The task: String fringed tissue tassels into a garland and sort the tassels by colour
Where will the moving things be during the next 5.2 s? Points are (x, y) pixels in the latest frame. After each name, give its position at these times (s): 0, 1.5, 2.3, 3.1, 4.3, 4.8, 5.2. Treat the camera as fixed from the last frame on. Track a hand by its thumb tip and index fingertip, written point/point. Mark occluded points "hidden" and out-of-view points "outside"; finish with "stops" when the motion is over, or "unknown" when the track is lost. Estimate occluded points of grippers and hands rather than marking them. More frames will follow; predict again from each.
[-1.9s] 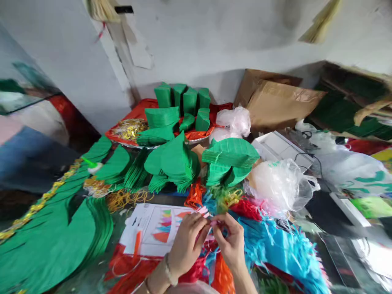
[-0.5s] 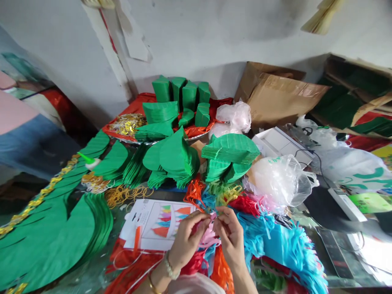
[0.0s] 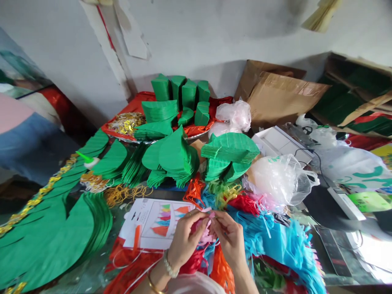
pink tissue tassel: (208, 231) (201, 235) (205, 217) (209, 221) (208, 231) (202, 250) (216, 254)
white garland string: (126, 261) (127, 260) (127, 260) (126, 261) (125, 263) (206, 231) (164, 253)
left hand: (209, 219)/(211, 222) (205, 219)/(206, 223) (203, 224)/(209, 219) (203, 224)/(213, 224) (205, 228)/(209, 230) (199, 230)/(200, 235) (47, 243)/(49, 244)
right hand: (214, 221)/(210, 217) (216, 225)/(214, 208) (211, 224)/(208, 205) (214, 227)/(205, 215) (215, 230)/(210, 228) (213, 242)/(212, 236) unknown

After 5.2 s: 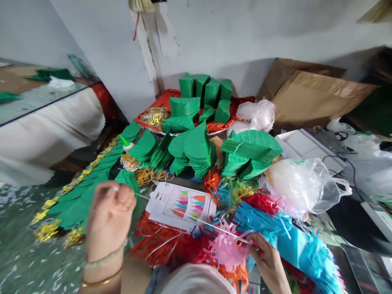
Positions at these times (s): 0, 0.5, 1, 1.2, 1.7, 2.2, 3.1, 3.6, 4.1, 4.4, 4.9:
pink tissue tassel: (232, 237) (245, 246) stops
yellow tissue tassel: (243, 191) (243, 191) (243, 191) (241, 190) (238, 188) (231, 189) (232, 186) (238, 187) (242, 194) (238, 193) (241, 188)
white garland string: (193, 218) (219, 228) (241, 216) (243, 212) (242, 206) (234, 204) (255, 199) (260, 201) (264, 203) (267, 204) (260, 187)
left hand: (119, 188)/(118, 191) (221, 234)/(219, 241) (243, 192)/(243, 196) (251, 191)/(256, 192) (235, 186)/(236, 187) (220, 187)/(224, 183) (228, 178)/(228, 177) (225, 176)/(226, 173) (239, 184)/(241, 179) (238, 179)/(232, 177) (247, 176)/(245, 178)

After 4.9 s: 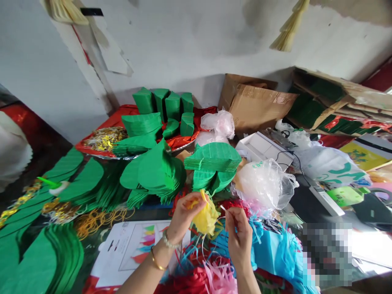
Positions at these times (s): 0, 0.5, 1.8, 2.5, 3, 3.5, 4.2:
yellow tissue tassel: (205, 215) (199, 249) (195, 263) (188, 281) (193, 280) (198, 273) (198, 273)
light green tissue tassel: (203, 194) (203, 194) (203, 194) (203, 194) (203, 194) (207, 203) (197, 216)
white garland string: (223, 209) (212, 222) (212, 231) (198, 239) (205, 247) (218, 232) (211, 219)
left hand: (206, 202)/(206, 202) (209, 227)/(211, 227) (205, 235)/(212, 234) (186, 233)/(189, 234) (199, 242)/(202, 246) (199, 202)/(205, 198) (183, 214)/(190, 212)
right hand: (228, 215)/(227, 217) (214, 225)/(215, 228) (212, 232)/(212, 243) (205, 251)/(203, 256) (210, 253)/(205, 238) (222, 236)/(222, 247) (210, 226)/(207, 229)

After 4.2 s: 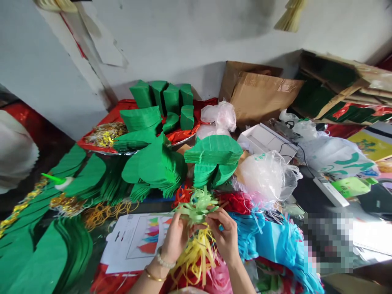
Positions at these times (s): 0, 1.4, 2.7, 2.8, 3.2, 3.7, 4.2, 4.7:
light green tissue tassel: (197, 209) (191, 247) (188, 251) (188, 252) (191, 252) (181, 282) (180, 279) (186, 278)
white garland string: (211, 212) (199, 222) hidden hidden hidden hidden hidden hidden
left hand: (183, 207)/(191, 205) (193, 223)/(192, 229) (197, 232)/(197, 238) (197, 232)/(197, 238) (195, 233)/(205, 230) (194, 242)/(202, 243) (193, 235)/(196, 237) (195, 240)/(198, 243)
right hand: (211, 218)/(207, 221) (199, 225)/(196, 228) (204, 228)/(200, 229) (203, 229)/(202, 230) (204, 234)/(203, 235) (198, 244)/(201, 248) (200, 242)/(201, 247) (203, 244)/(201, 241)

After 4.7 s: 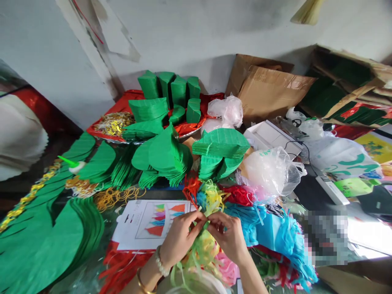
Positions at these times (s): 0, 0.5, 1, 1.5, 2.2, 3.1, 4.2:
light green tissue tassel: (196, 252) (201, 257) (205, 254) (217, 265) (233, 280) stops
orange tissue tassel: (191, 187) (191, 187) (191, 187) (191, 187) (191, 187) (192, 218) (196, 222)
white garland string: hidden hidden (203, 221) (170, 213) (210, 219) (205, 204) (205, 207)
left hand: (202, 222)/(205, 225) (203, 227)/(206, 230) (195, 217)/(198, 219) (79, 189)/(80, 191) (201, 202)/(203, 206) (194, 197)/(196, 200) (200, 213)/(206, 207)

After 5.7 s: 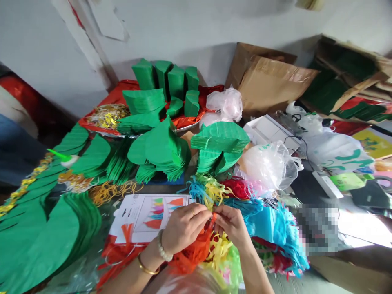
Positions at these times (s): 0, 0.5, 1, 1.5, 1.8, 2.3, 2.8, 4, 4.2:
orange tissue tassel: (193, 249) (199, 245) (195, 242) (200, 238) stops
blue tissue tassel: (197, 189) (197, 189) (197, 189) (197, 189) (196, 182) (192, 179) (201, 207) (198, 218) (195, 217)
white garland string: hidden (185, 205) (206, 216) (216, 205) (212, 205) (213, 204) hidden hidden hidden
left hand: (205, 216)/(213, 216) (135, 182)/(134, 182) (205, 215)/(206, 220) (193, 191)/(195, 194) (188, 187)/(191, 189) (190, 192)/(193, 195) (199, 197)/(199, 203) (203, 210)/(201, 221) (204, 213)/(202, 223)
right hand: (212, 215)/(212, 220) (223, 225)/(223, 228) (208, 226)/(201, 222) (224, 210)/(224, 216) (219, 207)/(219, 213) (219, 207)/(219, 213) (212, 204)/(211, 210) (209, 212)/(206, 212) (208, 216)/(203, 214)

